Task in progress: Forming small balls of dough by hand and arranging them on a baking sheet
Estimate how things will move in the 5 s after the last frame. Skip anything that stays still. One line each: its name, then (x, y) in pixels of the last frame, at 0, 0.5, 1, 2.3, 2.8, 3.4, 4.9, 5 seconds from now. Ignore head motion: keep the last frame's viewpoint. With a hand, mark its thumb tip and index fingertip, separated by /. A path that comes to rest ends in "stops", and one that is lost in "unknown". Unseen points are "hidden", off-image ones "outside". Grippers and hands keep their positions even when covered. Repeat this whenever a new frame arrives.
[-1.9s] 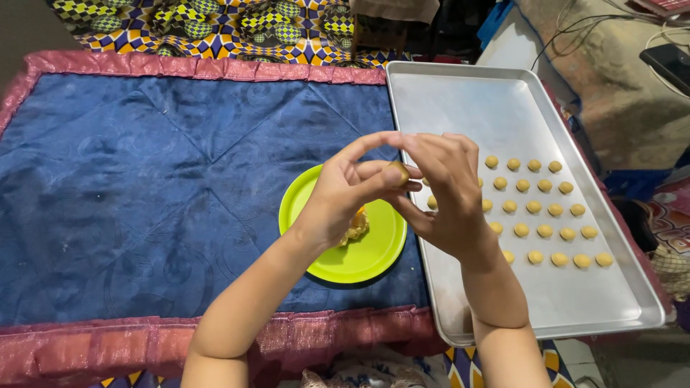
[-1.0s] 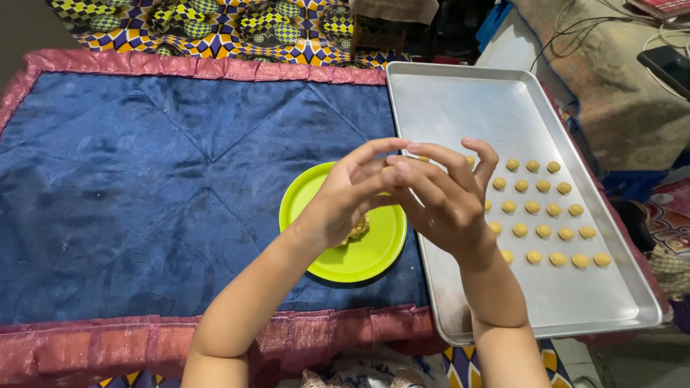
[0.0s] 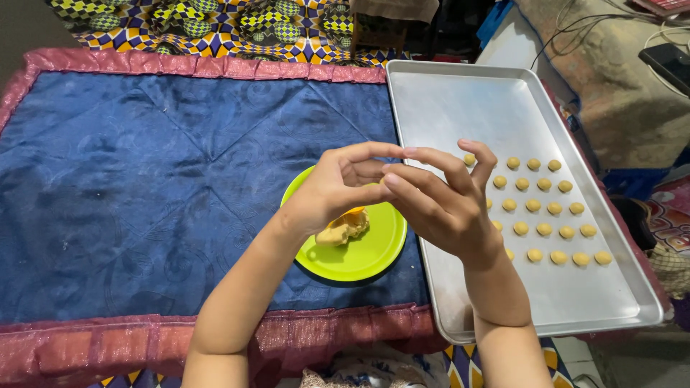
small dough ball: (392, 185) (396, 192) hidden hidden hidden hidden (446, 210) (450, 229)
left hand: (396, 190)/(405, 150) (396, 193)/(405, 147) (396, 195)/(403, 141) (395, 189)/(405, 146) (392, 184)/(403, 149) (391, 185)/(401, 152) (367, 146)/(393, 140) (369, 150)/(396, 147)
right hand: (383, 183)/(379, 172) (382, 182)/(375, 174) (386, 181)/(379, 171) (378, 185)/(381, 177) (380, 181)/(382, 175) (378, 187)/(388, 172) (445, 220)/(447, 204) (450, 238)/(450, 223)

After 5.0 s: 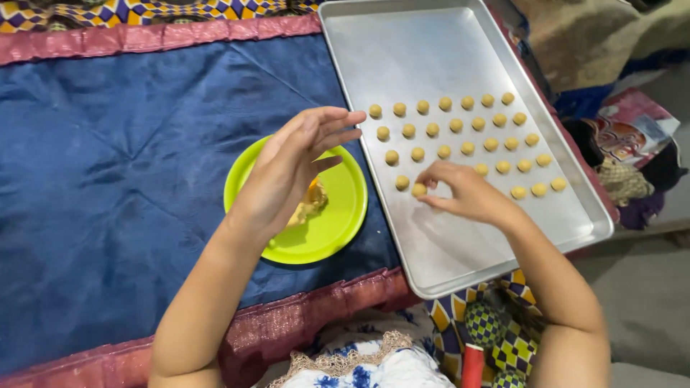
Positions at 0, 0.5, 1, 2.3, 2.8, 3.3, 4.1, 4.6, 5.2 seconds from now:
small dough ball: (419, 191) (418, 210) (418, 219) stops
orange measuring spoon: (313, 184) (307, 187) (302, 190) (258, 164) (263, 167) (267, 170) stops
left hand: (311, 121)/(345, 111) (325, 143)/(363, 130) (299, 204)/(295, 193) (258, 168)/(267, 166) (263, 172)/(270, 171) (266, 176)/(273, 174) stops
right hand: (421, 200)/(420, 183) (422, 218)/(417, 204) (391, 182)/(382, 157) (322, 204)/(316, 190) (330, 198)/(318, 187) (336, 174)/(322, 175) (325, 196)/(319, 185) (333, 171)/(317, 159) (337, 180)/(313, 153)

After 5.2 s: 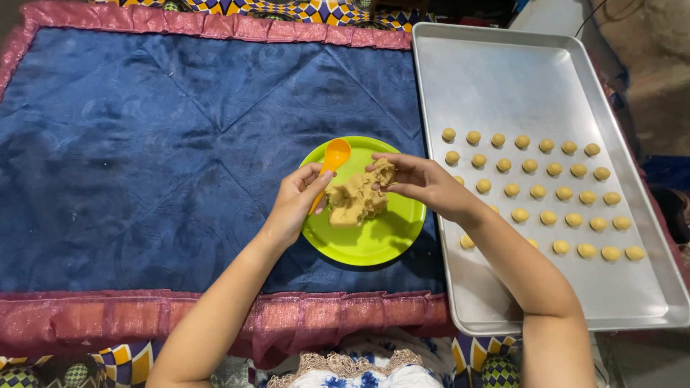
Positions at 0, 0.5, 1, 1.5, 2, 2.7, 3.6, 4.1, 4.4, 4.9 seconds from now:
small dough ball: (383, 170) (396, 179) (398, 167) (404, 163) (391, 182) (380, 191) (380, 194) (379, 195) (382, 198) (384, 184)
orange measuring spoon: (330, 167) (330, 167) (329, 169) (328, 170) (341, 182) (359, 205) (362, 211) (360, 208) (362, 209) (356, 208)
left hand: (329, 173)/(336, 172) (329, 174)/(336, 173) (328, 175)/(335, 174) (328, 177)/(334, 176) (341, 190)/(343, 186) (359, 212)/(362, 208) (365, 219)/(370, 216) (362, 216)/(367, 213) stops
right hand: (392, 187)/(374, 158) (401, 181)/(386, 175) (398, 176)/(385, 162) (400, 178)/(390, 140) (395, 186)/(378, 151) (378, 202)/(370, 167) (381, 201)/(370, 195) (381, 195)/(365, 187) (390, 189)/(367, 185) (370, 198)/(365, 183)

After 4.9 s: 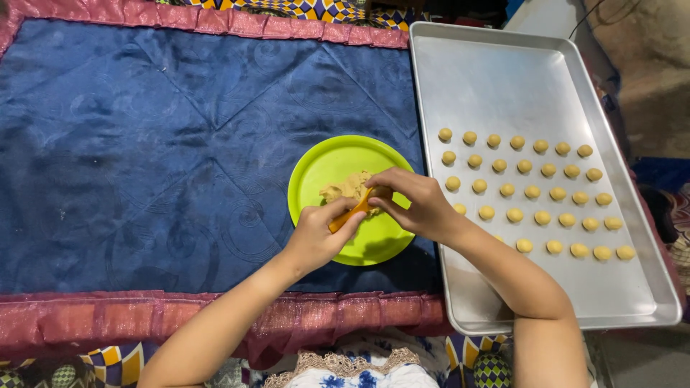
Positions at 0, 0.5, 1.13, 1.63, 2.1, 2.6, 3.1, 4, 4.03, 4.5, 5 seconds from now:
small dough ball: (383, 184) (386, 170) hidden hidden hidden hidden hidden hidden hidden hidden hidden
orange measuring spoon: (356, 209) (354, 191) (352, 199) (350, 212) stops
left hand: (360, 216)/(364, 212) (353, 198)/(355, 196) (441, 161)/(432, 100) (341, 210)/(354, 149) (384, 143)/(421, 126) (379, 145)/(418, 120) (377, 191)/(408, 164) (383, 182)/(438, 129) (382, 218)/(440, 138) (408, 176)/(439, 136) (355, 164)/(390, 136)
right hand: (369, 198)/(364, 184) (379, 175)/(372, 153) (394, 163)/(443, 78) (366, 237)/(343, 154) (375, 260)/(347, 169) (385, 232)/(368, 153) (372, 234)/(349, 171) (377, 273)/(331, 210) (375, 255)/(343, 194) (383, 230)/(359, 149) (379, 276)/(328, 198)

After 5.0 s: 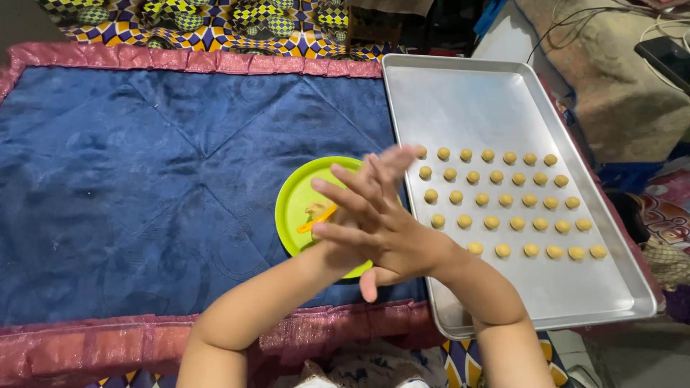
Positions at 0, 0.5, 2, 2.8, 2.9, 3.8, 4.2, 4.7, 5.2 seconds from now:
small dough ball: hidden hidden hidden hidden hidden (347, 187) (369, 184) (400, 180) (398, 182)
left hand: (339, 188)/(368, 159) (377, 206)/(411, 157) (375, 203)/(396, 175) (391, 210)/(419, 176) (390, 192)/(413, 165) (333, 136)/(380, 130) (394, 176)/(415, 138) (407, 185)/(416, 144) (413, 192)/(418, 151)
right hand: (363, 285)/(313, 215) (368, 236)/(343, 162) (363, 282)/(323, 208) (367, 252)/(336, 182) (367, 241)/(344, 164) (350, 208)/(345, 171) (379, 186)/(386, 164) (384, 190)/(398, 157) (392, 182)/(399, 164)

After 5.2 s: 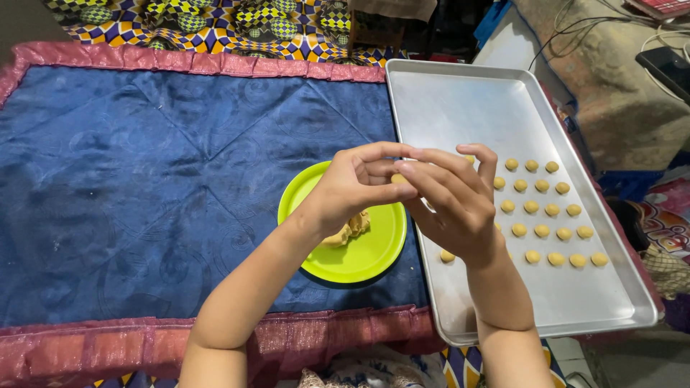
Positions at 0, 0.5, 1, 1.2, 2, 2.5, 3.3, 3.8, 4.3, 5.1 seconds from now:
left hand: (413, 191)/(419, 149) (412, 186)/(424, 149) (410, 196)/(421, 158) (411, 202)/(422, 158) (407, 195)/(414, 151) (402, 188)/(416, 152) (410, 197)/(413, 147) (411, 199)/(414, 143) (405, 186)/(415, 142) (402, 181)/(410, 138)
right hand: (393, 180)/(400, 162) (395, 184)/(402, 169) (389, 190)/(394, 178) (389, 189)/(388, 181) (394, 182)/(385, 183) (394, 182)/(388, 178) (390, 183)/(398, 169) (392, 185)/(410, 168) (393, 175)/(414, 162) (388, 174)/(411, 149)

